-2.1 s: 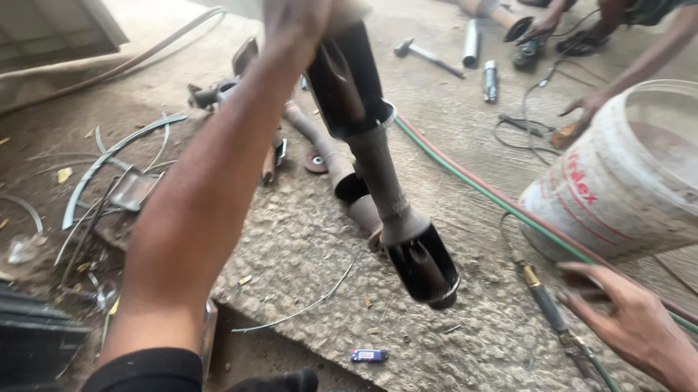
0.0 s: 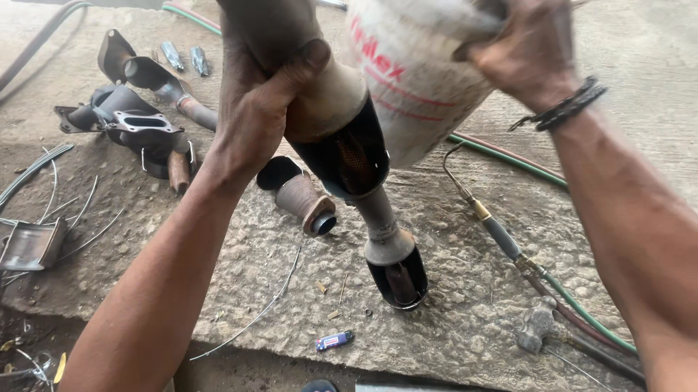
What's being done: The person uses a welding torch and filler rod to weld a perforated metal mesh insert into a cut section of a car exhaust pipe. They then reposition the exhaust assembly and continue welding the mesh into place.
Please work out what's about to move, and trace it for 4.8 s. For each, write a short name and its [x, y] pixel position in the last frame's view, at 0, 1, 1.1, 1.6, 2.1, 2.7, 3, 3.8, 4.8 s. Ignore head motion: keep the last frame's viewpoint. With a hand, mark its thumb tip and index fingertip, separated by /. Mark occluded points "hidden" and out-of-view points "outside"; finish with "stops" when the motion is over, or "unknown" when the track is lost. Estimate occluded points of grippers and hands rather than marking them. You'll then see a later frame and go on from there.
exhaust pipe with two cut-open chambers: [354, 180] [426, 164] [427, 167] [423, 172] [438, 187] [445, 215] [444, 216] [443, 204] hidden
white plastic paint bucket: [420, 71] [352, 79] stops
perforated metal mesh tube: [351, 161] [398, 157] [397, 158] [398, 164] [398, 153] [399, 166] [400, 167] [403, 152] [423, 197]
left hand: [318, 50]/outside [470, 17]/outside [470, 20]/outside [446, 40]/outside [385, 47]/outside [360, 40]/outside [363, 43]/outside [357, 47]/outside unknown
right hand: [449, 56]/[463, 27] [489, 107]/[487, 87] [478, 121]/[484, 103] [400, 157]/[407, 110] [419, 159]/[433, 143] [435, 162]/[451, 151] [432, 166]/[442, 146] [427, 163]/[455, 157] [466, 239]/[478, 188]

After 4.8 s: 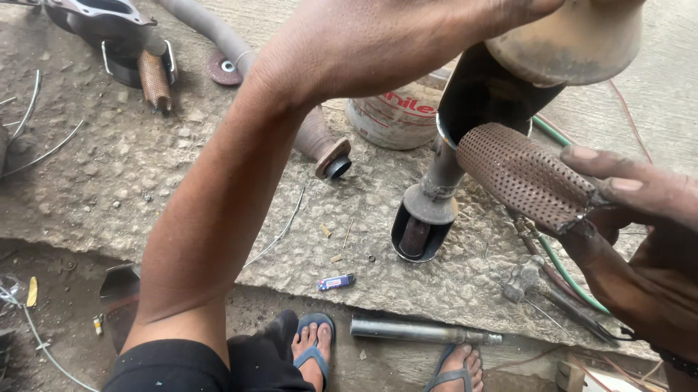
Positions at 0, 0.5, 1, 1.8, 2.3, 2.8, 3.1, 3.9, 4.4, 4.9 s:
perforated metal mesh tube: [523, 176] [464, 205] [387, 241] [293, 219] [317, 209] [450, 166] [511, 141] [485, 120] [470, 122] [466, 127]
blue lighter: [336, 282] [336, 282] [336, 282] [340, 283] [340, 285] [231, 222] [222, 214] [220, 215] [221, 216] [229, 217]
right hand: [565, 232]/[621, 185] [495, 245]/[541, 187] [409, 274]/[414, 216] [295, 236]/[301, 204] [328, 229]/[337, 192] [478, 207]/[509, 184] [534, 184]/[589, 164] [506, 120]/[552, 102] [493, 121]/[520, 124] [491, 122]/[524, 143]

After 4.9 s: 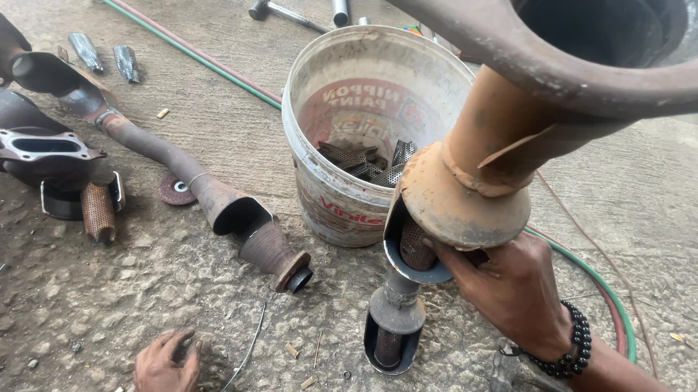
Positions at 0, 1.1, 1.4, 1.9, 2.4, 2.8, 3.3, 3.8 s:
gas welding torch: [467, 276] [467, 276] [467, 276] [467, 276] [459, 262] [515, 279] [670, 301] outside
blue lighter: [181, 352] hidden hidden [165, 366] [173, 364] [173, 364] [176, 346] [176, 338]
left hand: [201, 345]/[191, 329] [200, 349]/[191, 334] [201, 347]/[192, 331] [167, 372]/[161, 355] outside outside/[169, 375] [174, 361]/[170, 339] [170, 352]/[170, 345]
right hand: [439, 247]/[472, 265] [429, 246]/[463, 269] [440, 264]/[476, 272] [485, 273]/[496, 257] [462, 282]/[469, 271] [504, 290]/[513, 282] [676, 307]/[663, 318] outside

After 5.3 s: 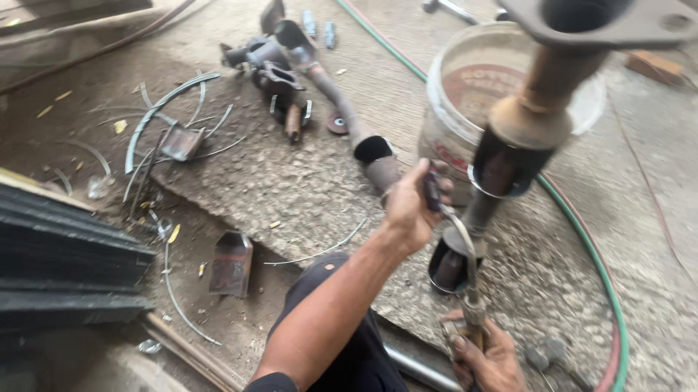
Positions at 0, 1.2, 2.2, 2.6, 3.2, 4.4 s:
gas welding torch: [473, 310] [472, 296] [540, 307] [609, 317] [613, 281] [627, 276]
blue lighter: [432, 191] [431, 210] [291, 235] [306, 228] stops
thin metal filler rod: [327, 249] [327, 249] [327, 249] [336, 257] [381, 216] [420, 212]
left hand: [424, 162]/[443, 166] [429, 196]/[445, 214] [320, 232]/[320, 226] [328, 256]/[329, 253] [375, 202]/[380, 191] [434, 192]/[437, 189]
right hand: [453, 338]/[445, 319] [451, 315]/[446, 300] [526, 332]/[537, 294] [576, 349]/[587, 337] [613, 292]/[590, 300] [627, 290]/[616, 314]

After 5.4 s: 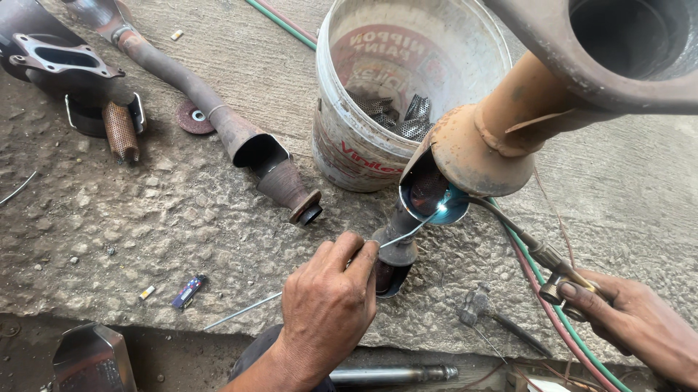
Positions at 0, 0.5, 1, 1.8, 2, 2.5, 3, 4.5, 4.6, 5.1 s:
perforated metal mesh tube: [426, 192] [426, 192] [426, 192] [426, 192] [426, 192] [426, 192] [426, 192] [426, 192] [426, 192] [450, 188]
gas welding torch: [558, 270] [558, 269] [557, 266] [557, 268] [556, 267] [556, 266] [556, 267] [592, 295] [582, 293] [536, 300]
thin metal filler rod: [344, 261] [345, 263] [345, 261] [345, 262] [345, 261] [344, 261] [346, 262] [231, 268] stops
left hand: [374, 261]/[371, 253] [377, 267]/[378, 252] [375, 264]/[378, 253] [376, 263]/[379, 252] [375, 263]/[378, 252] [376, 262]/[377, 253] [378, 259]/[379, 254] [372, 243]/[364, 207] [423, 235]/[414, 198] [455, 167]/[429, 176]
right hand: [562, 288]/[544, 299] [562, 284]/[548, 308] [561, 284]/[541, 291] [559, 283]/[545, 309] [561, 284]/[552, 313] [559, 283]/[544, 307] [559, 284]/[543, 309] [580, 328]/[561, 317] [575, 326]/[556, 323] [543, 337]/[534, 337]

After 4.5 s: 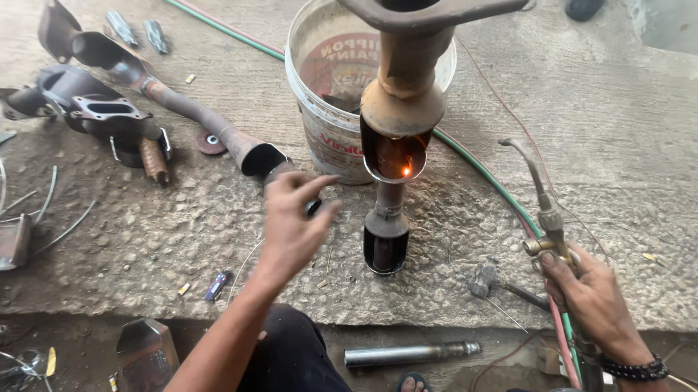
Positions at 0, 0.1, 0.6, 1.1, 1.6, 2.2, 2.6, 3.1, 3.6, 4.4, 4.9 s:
gas welding torch: [553, 231] [546, 231] [500, 242] [490, 239] [488, 238] [487, 237] [488, 238] [476, 233] [473, 230] stops
left hand: [340, 206]/[332, 180] [375, 189]/[367, 163] [397, 133]/[381, 146] [389, 133]/[374, 147] [395, 131]/[380, 153] [396, 141]/[384, 159] [392, 145]/[383, 154] [393, 148]/[388, 151] [393, 152]/[390, 150] [395, 159]/[390, 154] [304, 168]/[295, 148]
right hand: [545, 261]/[533, 257] [543, 261]/[531, 264] [507, 271]/[507, 277] [494, 269]/[503, 271] [487, 264]/[512, 274] [487, 263]/[514, 275] [487, 264]/[512, 275] [478, 263]/[494, 265] [474, 257]/[494, 260] [474, 256]/[494, 260] [476, 259]/[478, 258]

